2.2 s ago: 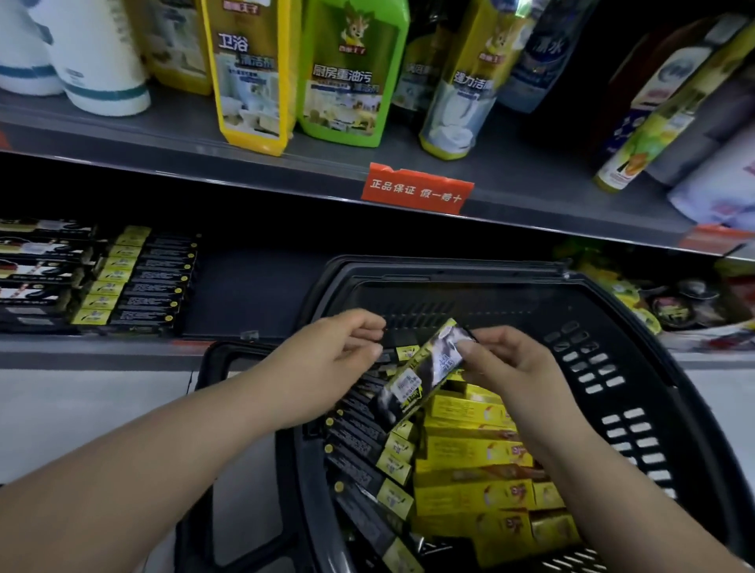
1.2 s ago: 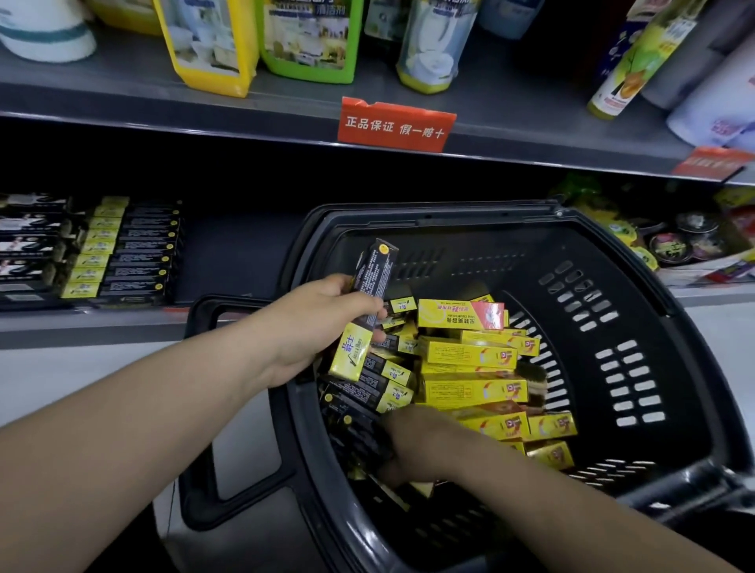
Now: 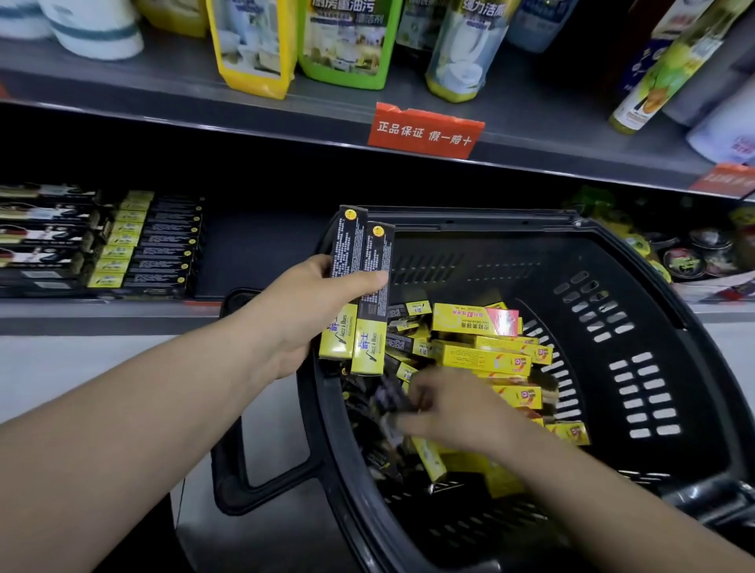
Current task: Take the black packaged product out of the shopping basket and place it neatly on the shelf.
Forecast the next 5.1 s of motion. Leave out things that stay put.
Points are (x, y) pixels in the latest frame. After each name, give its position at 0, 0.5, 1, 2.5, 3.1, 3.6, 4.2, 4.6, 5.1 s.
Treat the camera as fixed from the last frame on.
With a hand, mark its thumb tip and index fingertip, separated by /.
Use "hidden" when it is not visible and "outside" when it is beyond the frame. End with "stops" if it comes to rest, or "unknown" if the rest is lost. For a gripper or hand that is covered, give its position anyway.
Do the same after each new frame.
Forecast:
black and yellow box: (343, 281) (318, 273) (298, 267) outside outside outside outside outside outside
black and yellow box: (373, 298) (352, 289) (334, 281) outside outside outside outside (9, 242) (27, 243)
black and yellow box: (407, 431) (387, 305) (367, 297) outside outside (51, 247) (145, 229) (131, 251) (133, 239)
black and yellow box: hidden (382, 422) hidden (96, 242) (111, 264) (81, 258) (28, 249) stops
left hand: (389, 279)/(375, 267) (390, 285)/(375, 260) (371, 271)/(352, 254) outside outside (27, 227)/(17, 225) (8, 222)/outside (22, 223)/outside (45, 229)/(36, 231)
right hand: (387, 424)/(414, 415) (409, 263)/(392, 309) (400, 412)/(385, 398) (129, 230)/(162, 216) (166, 278)/(163, 258) (28, 206)/(45, 203) (139, 212)/(165, 214) (150, 288)/(151, 244) (96, 265)/(96, 203)

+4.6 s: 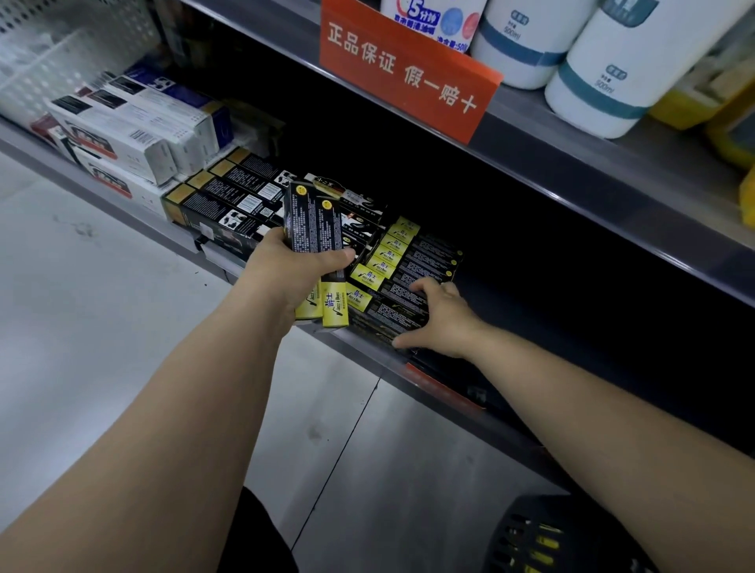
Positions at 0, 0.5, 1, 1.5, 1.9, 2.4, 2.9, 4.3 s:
black and yellow box: (303, 246) (319, 256) (318, 262) (346, 285) (376, 293) (417, 262) (421, 255) (419, 274)
black and yellow box: (332, 260) (347, 269) (430, 243) (397, 294) stops
left hand: (352, 247)/(315, 232) (370, 263)/(347, 250) (338, 224)/(336, 256) (354, 260)/(353, 277) (389, 269)/(382, 277) (379, 305)/(384, 308) (401, 296)/(401, 300) outside
right hand: (391, 338)/(406, 287) (375, 306)/(399, 238) (432, 274)/(447, 257) (419, 291)/(414, 270) (395, 292)/(372, 224) (433, 278)/(431, 256) (440, 292)/(441, 258) outside

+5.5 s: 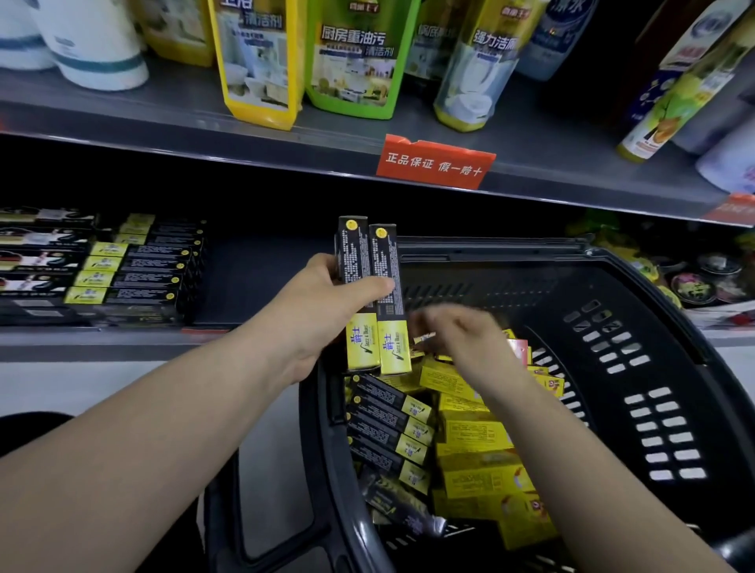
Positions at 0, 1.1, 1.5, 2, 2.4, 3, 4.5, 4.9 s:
black and yellow box: (357, 293) (193, 278) (84, 294) (77, 304) (96, 300) (87, 281) (139, 205) (158, 217)
black and yellow box: (389, 298) (229, 270) (112, 279) (96, 289) (113, 285) (126, 236) (148, 228) (148, 228)
black and yellow box: hidden (277, 270) (198, 259) (167, 227) (158, 240) hidden (145, 239) (145, 239)
left hand: (395, 283)/(371, 267) (230, 245)/(242, 253) (99, 257)/(111, 274) (84, 275)/(82, 289) (99, 271)/(92, 283) (80, 238)/(97, 259) (73, 257)/(90, 269) (118, 276)/(109, 296)
right hand: (423, 311)/(402, 320) (234, 237)/(267, 217) (182, 228)/(198, 226) (166, 203)/(189, 210) (157, 242)/(173, 236) (115, 209)/(122, 190) (160, 214)/(164, 194) (178, 217)/(167, 207)

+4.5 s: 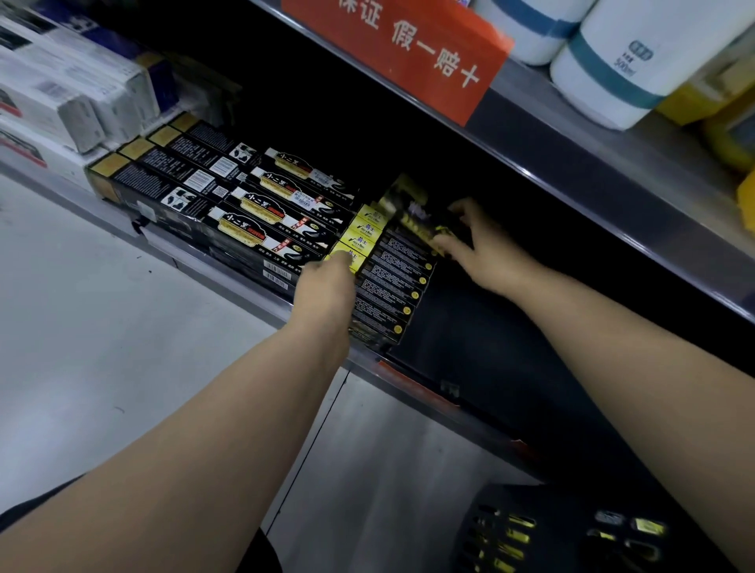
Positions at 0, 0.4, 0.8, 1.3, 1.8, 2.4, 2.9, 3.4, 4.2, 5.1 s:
black and yellow box: (419, 216) (401, 220) (405, 220) (405, 220) (405, 220) (405, 220) (405, 220) (405, 220) (405, 220) hidden
black and yellow box: hidden hidden hidden hidden hidden outside outside outside outside (450, 369)
black and yellow box: hidden hidden hidden hidden hidden outside outside outside outside (505, 383)
black and yellow box: hidden hidden hidden hidden hidden outside outside outside outside (580, 405)
left hand: (348, 253)/(344, 262) (371, 288)/(336, 292) (413, 283)/(412, 279) (721, 534)/(738, 514) outside outside outside outside outside (538, 351)/(499, 344)
right hand: (433, 235)/(443, 212) (421, 230)/(410, 212) (423, 260)/(417, 235) (752, 521)/outside outside outside outside outside outside (544, 335)/(539, 301)

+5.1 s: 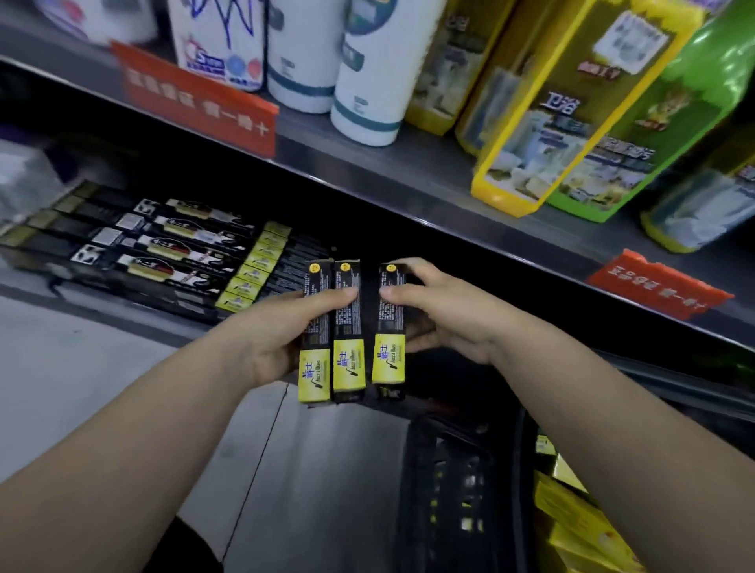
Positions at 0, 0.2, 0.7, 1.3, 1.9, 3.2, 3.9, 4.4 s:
black and yellow box: (315, 331) (267, 310) (262, 316) (265, 316) (259, 311) (283, 258) (279, 300) (268, 293)
black and yellow box: (348, 328) (286, 297) (271, 301) (271, 301) (287, 293) (274, 281) stops
black and yellow box: (390, 327) (351, 300) (322, 207) (304, 230) stops
left hand: (363, 300)/(358, 309) (284, 269)/(273, 276) (267, 273)/(253, 275) (268, 276)/(255, 276) (275, 260)/(282, 285) (178, 207)/(189, 222) (245, 314)/(259, 305) (294, 280)/(294, 272)
right hand: (375, 291)/(374, 270) (359, 263)/(367, 263) (342, 196)/(359, 195) (322, 234)/(323, 229) (287, 297)/(269, 251) (283, 263)/(294, 243) (287, 324)/(287, 272) (335, 322)/(323, 279)

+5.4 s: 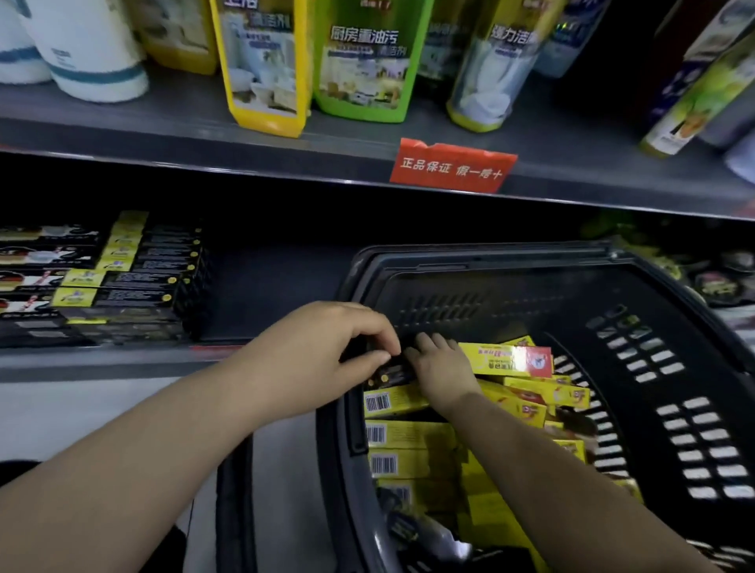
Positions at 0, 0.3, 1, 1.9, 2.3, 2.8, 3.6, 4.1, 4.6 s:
black and yellow box: (395, 373) (432, 340) (370, 289) (364, 314) (365, 314) (308, 286) (24, 315) (70, 314) (61, 289)
black and yellow box: hidden hidden (380, 375) (397, 328) (398, 327) (342, 291) (58, 303) (100, 302) (89, 259)
black and yellow box: (422, 534) (422, 534) (422, 534) (422, 534) (421, 464) (368, 298) (120, 235) (105, 261) hidden
left hand: (397, 352)/(413, 358) (410, 293)/(414, 282) (385, 281)/(395, 274) (424, 329)/(420, 311) (421, 325)/(419, 310) (363, 283)/(361, 278) (51, 286)/(48, 303) (92, 287)/(92, 300) (53, 255)/(81, 265)
right hand: (418, 360)/(406, 343) (449, 341)/(423, 314) (395, 366)/(383, 357) (415, 492)/(412, 466) (395, 444)/(407, 434) (367, 262)/(351, 241) (180, 226)/(188, 220) (157, 270)/(160, 257) (94, 280)/(88, 248)

